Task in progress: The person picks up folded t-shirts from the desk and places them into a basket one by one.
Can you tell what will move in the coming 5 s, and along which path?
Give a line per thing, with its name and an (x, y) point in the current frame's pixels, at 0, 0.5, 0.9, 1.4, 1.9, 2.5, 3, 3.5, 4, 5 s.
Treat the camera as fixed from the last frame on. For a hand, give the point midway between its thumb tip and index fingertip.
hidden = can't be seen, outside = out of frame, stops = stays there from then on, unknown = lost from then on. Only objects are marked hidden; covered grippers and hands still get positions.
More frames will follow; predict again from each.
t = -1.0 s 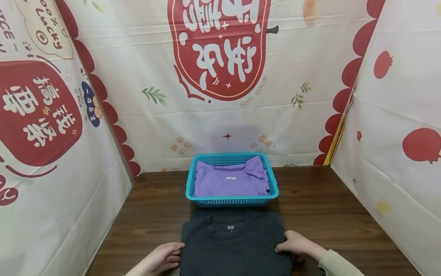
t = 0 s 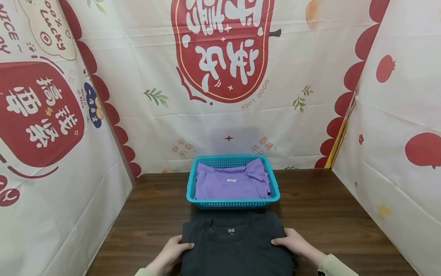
folded black t-shirt: (236, 248) (238, 251) (236, 242) (237, 218) (233, 183) (235, 171) (234, 175) (233, 179) stops
left hand: (202, 243) (201, 245) (196, 232) (195, 204) (198, 172) (206, 161) (209, 164) (211, 171) (210, 173) (184, 162)
right hand: (279, 239) (280, 239) (283, 230) (284, 201) (276, 168) (273, 156) (270, 161) (269, 168) (268, 171) (296, 163)

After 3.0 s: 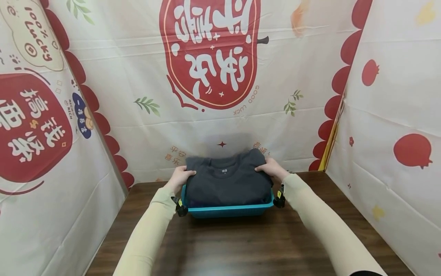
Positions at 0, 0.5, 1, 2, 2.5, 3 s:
left hand: (203, 171) (205, 177) (204, 179) (177, 169) (168, 179) unknown
right hand: (263, 166) (263, 172) (262, 175) (289, 166) (293, 177) unknown

